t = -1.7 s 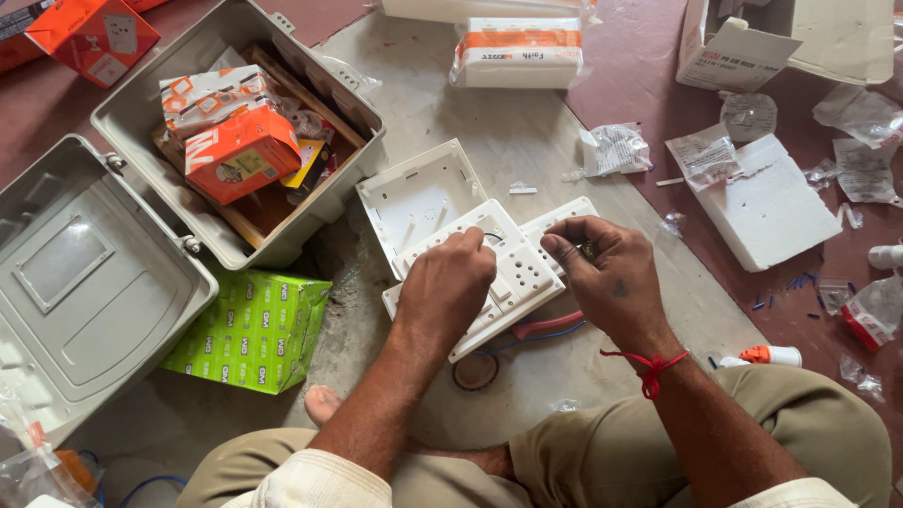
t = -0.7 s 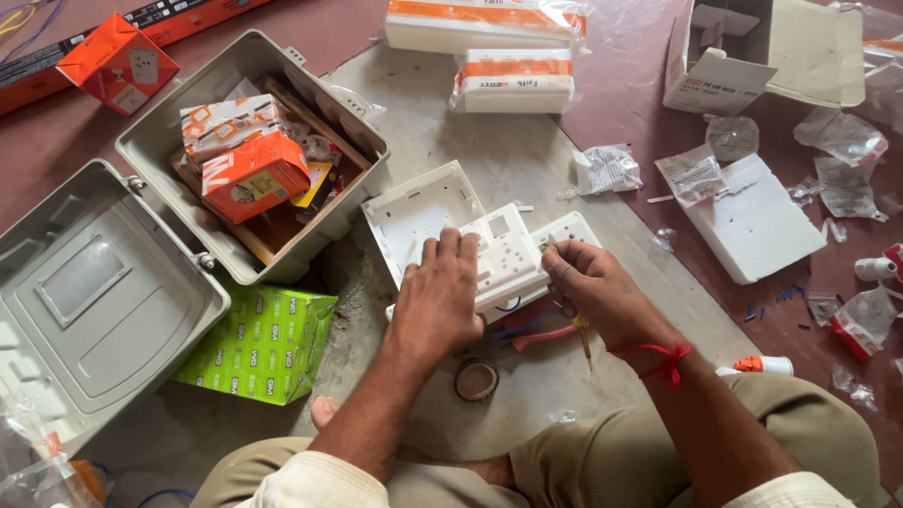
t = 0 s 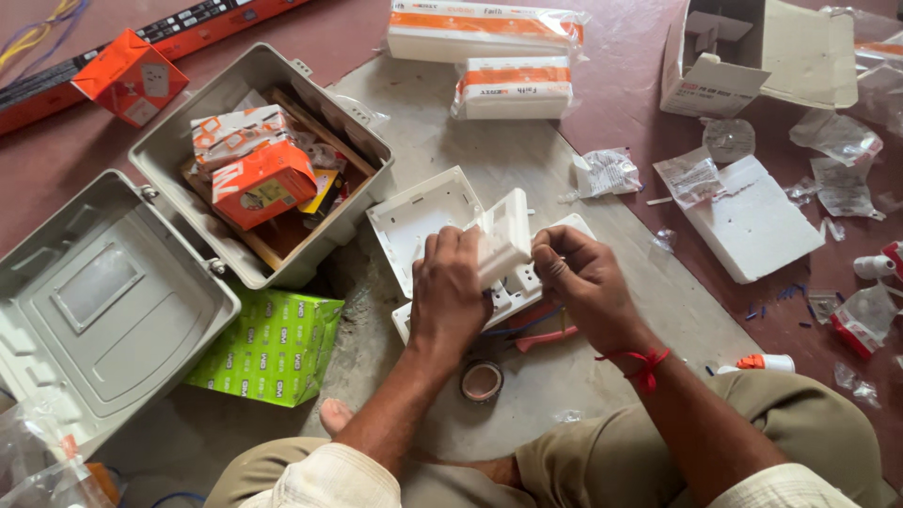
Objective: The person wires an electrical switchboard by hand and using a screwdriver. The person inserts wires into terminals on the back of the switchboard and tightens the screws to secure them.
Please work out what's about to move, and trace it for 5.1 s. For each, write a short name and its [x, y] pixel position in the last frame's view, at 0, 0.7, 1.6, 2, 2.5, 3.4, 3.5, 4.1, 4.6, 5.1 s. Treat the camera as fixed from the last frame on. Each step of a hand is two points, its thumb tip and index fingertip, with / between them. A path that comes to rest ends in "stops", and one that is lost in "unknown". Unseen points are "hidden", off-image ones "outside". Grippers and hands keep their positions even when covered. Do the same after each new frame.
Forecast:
white switchboard with blue wires: [491, 246] [517, 280] [516, 293] [524, 293] [520, 285] [519, 283] [518, 281] [521, 285] [522, 283] [527, 292]
small yellow screwdriver: [560, 310] hidden hidden [593, 269] hidden hidden hidden hidden hidden hidden
left hand: [475, 279]/[471, 230] [509, 284]/[519, 275] [506, 295]/[514, 292] [511, 297]/[520, 290] [509, 288]/[514, 290] [507, 285]/[515, 287] [507, 284]/[513, 287] [510, 289]/[512, 291] [510, 286]/[517, 289] [514, 292]/[521, 299]
right hand: [541, 248]/[532, 253] [541, 265]/[541, 256] [534, 282]/[531, 267] [549, 271]/[540, 260] [564, 271]/[530, 268] [564, 267]/[524, 270] [564, 261]/[524, 267] [572, 266]/[534, 269] [566, 259]/[523, 264] [598, 247]/[564, 238]

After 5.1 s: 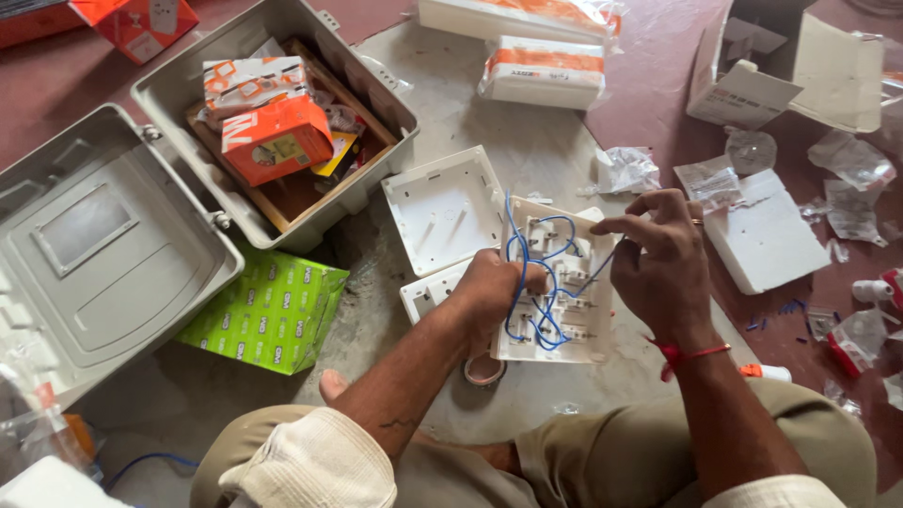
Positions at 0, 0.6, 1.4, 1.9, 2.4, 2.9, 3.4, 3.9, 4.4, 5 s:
white switchboard with blue wires: [553, 279] [550, 271] [583, 239] [573, 241] [528, 312] [602, 297] [544, 242] [547, 253] stops
small yellow screwdriver: hidden hidden [660, 295] [646, 305] [615, 295] hidden hidden hidden hidden hidden
left hand: [540, 278]/[545, 286] [540, 275]/[544, 279] [552, 268]/[554, 216] [548, 332]/[588, 207] [548, 305]/[521, 253] [577, 404]/[572, 249] [516, 270]/[530, 262] [524, 277]/[535, 270] stops
right hand: [630, 243]/[597, 229] [602, 254]/[564, 262] [725, 199]/[620, 232] [625, 251]/[609, 229] [577, 295]/[556, 285] [629, 247]/[603, 256] [608, 237]/[614, 199] [585, 268]/[570, 239] [585, 273]/[560, 242] [588, 266]/[563, 242]

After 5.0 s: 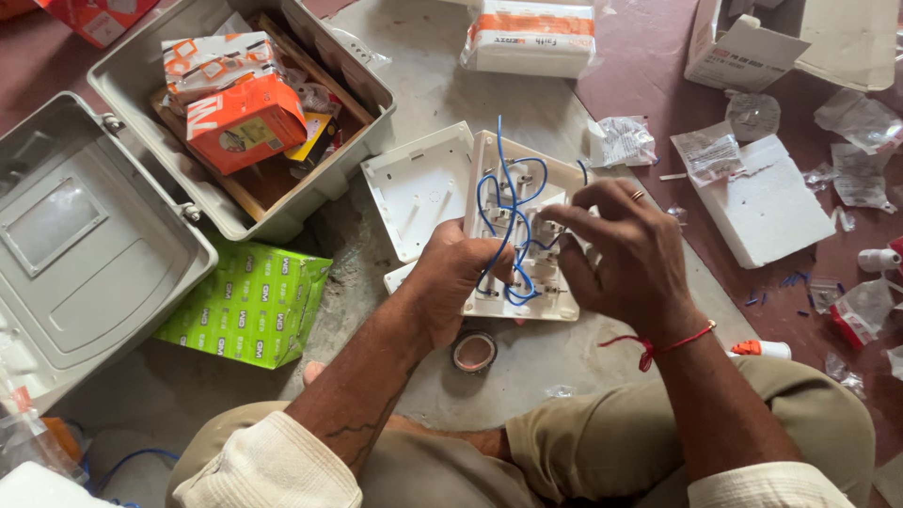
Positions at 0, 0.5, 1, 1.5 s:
left hand: [507, 259]/[519, 251] [503, 256]/[514, 249] [502, 253]/[512, 247] [493, 248]/[498, 240]
right hand: [569, 242]/[542, 218] [559, 247]/[535, 225] [568, 239]/[545, 209] [583, 233]/[563, 209]

